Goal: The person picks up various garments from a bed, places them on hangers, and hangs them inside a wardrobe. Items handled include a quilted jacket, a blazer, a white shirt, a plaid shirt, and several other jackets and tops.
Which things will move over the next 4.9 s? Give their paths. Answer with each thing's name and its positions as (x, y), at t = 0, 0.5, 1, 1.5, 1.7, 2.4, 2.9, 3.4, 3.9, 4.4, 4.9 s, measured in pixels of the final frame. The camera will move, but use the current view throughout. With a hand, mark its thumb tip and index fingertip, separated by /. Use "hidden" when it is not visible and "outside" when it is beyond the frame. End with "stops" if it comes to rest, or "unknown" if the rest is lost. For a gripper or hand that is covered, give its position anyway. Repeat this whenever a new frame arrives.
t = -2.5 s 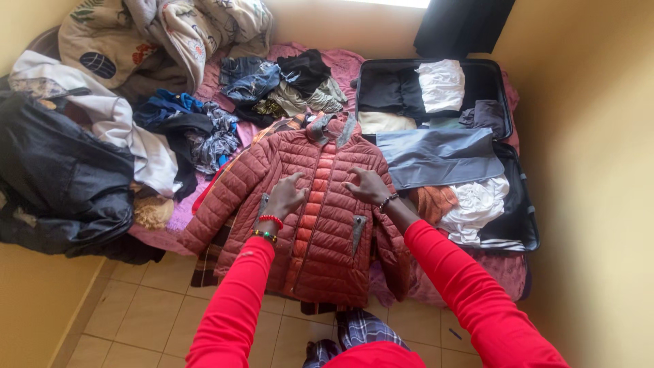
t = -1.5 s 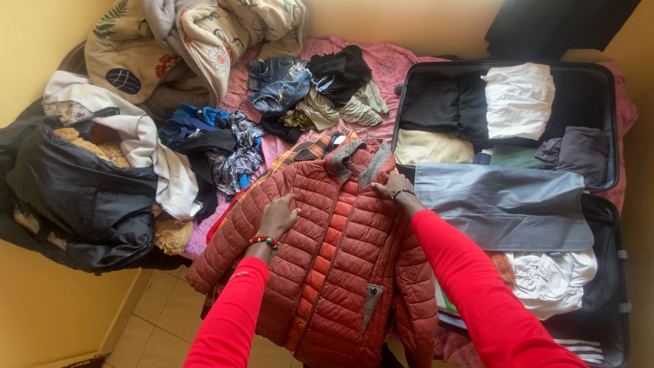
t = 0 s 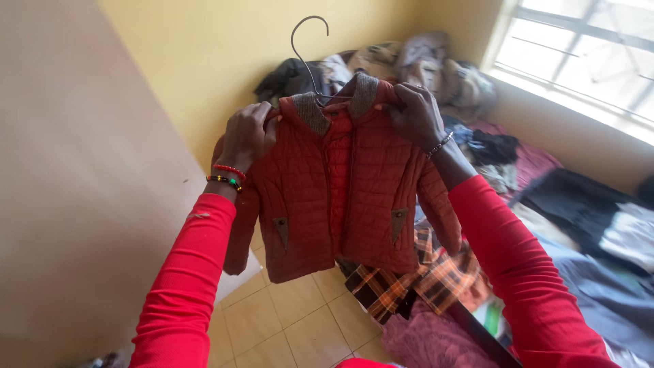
rust-red quilted jacket on hanger: (337, 184) (236, 247) outside outside outside hidden hidden hidden hidden hidden hidden
left hand: (278, 116)/(269, 117) (143, 226)/(135, 228) outside unknown
right hand: (382, 107)/(400, 103) (246, 157)/(258, 146) (4, 281)/(34, 255) outside unknown

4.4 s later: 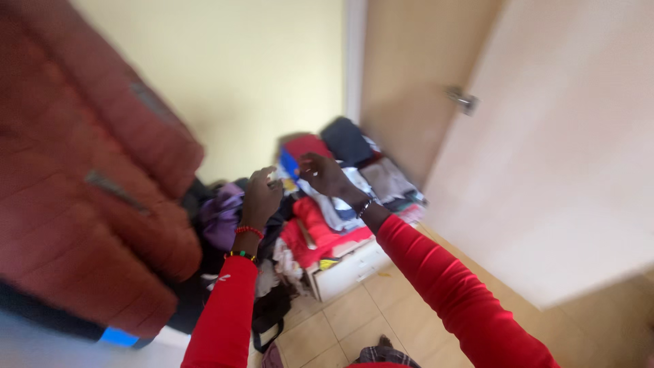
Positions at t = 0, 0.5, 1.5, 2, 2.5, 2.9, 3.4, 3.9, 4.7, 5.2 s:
left hand: (282, 180)/(274, 168) (445, 238)/(444, 224) outside outside outside outside outside outside outside outside
right hand: (298, 174)/(297, 162) (450, 257)/(454, 250) outside outside outside outside outside outside unknown

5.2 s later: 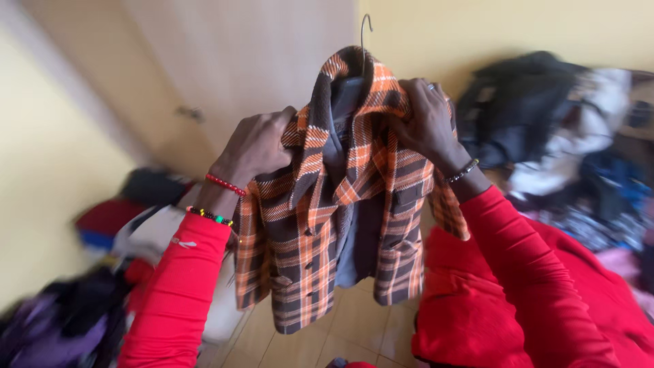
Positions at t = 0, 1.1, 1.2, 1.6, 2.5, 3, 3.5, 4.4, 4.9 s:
orange and brown plaid coat on hanger: (337, 199) outside outside outside outside outside outside hidden hidden
left hand: (279, 146)/(286, 118) outside outside unknown
right hand: (389, 116)/(398, 86) outside outside unknown

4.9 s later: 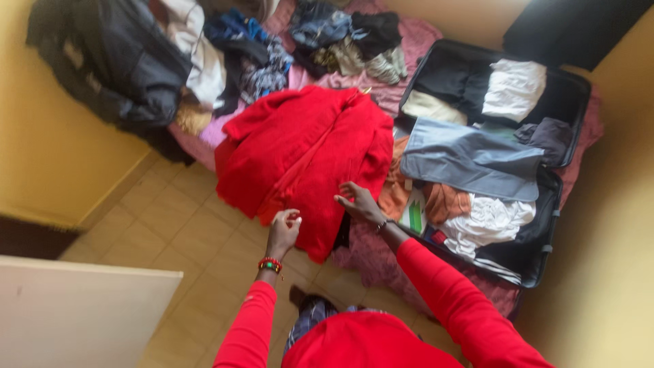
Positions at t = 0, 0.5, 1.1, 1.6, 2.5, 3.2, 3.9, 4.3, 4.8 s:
bright red coat on green hanger: (305, 164) (305, 164) (305, 164) (310, 185) (321, 157) (321, 132) (162, 237) outside outside
left hand: (299, 220)/(297, 214) (306, 172)/(306, 165) (324, 116)/(321, 109) (312, 112)/(308, 106) (299, 105)/(294, 97) (255, 82)/(210, 45) outside outside unknown
right hand: (335, 200)/(341, 189) (344, 169)/(355, 162) (365, 110)/(375, 108) (361, 107)/(374, 103) (359, 77)/(366, 70) (327, 52)/(326, 31) (32, 212)/outside outside unknown

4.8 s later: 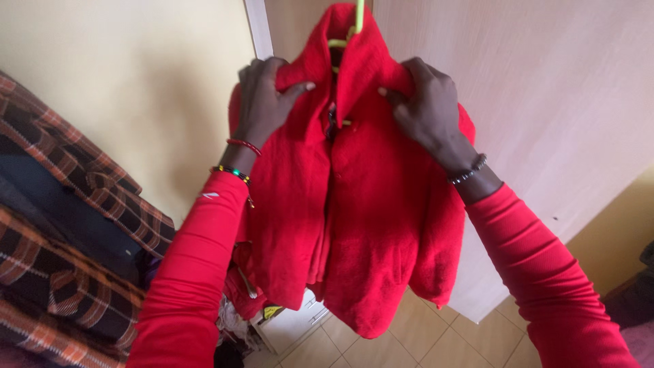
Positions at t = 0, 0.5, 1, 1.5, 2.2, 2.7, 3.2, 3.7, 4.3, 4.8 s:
bright red coat on green hanger: (347, 179) (303, 119) (294, 59) (299, 54) (307, 88) stops
left hand: (311, 83)/(284, 65) (244, 4)/outside outside outside outside (440, 110)/(451, 98) outside outside outside outside
right hand: (384, 87)/(402, 69) outside outside outside outside (439, 177)/(465, 165) outside outside outside outside

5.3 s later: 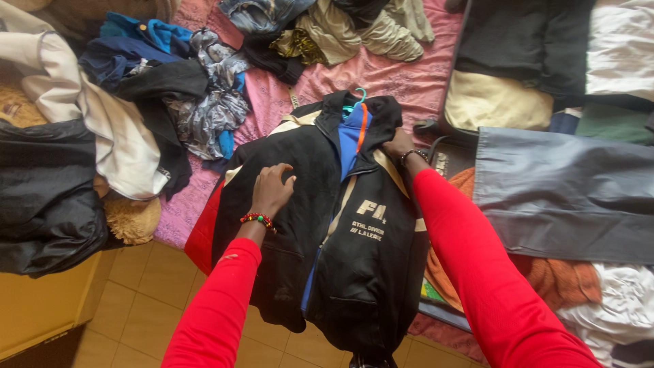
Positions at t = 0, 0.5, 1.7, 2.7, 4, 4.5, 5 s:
black lettered hoodie on teal hanger: (327, 225) (336, 226) outside outside outside outside hidden
left hand: (294, 176)/(290, 168) (277, 179)/(273, 172) outside unknown
right hand: (385, 143)/(395, 135) (383, 137)/(382, 124) outside unknown

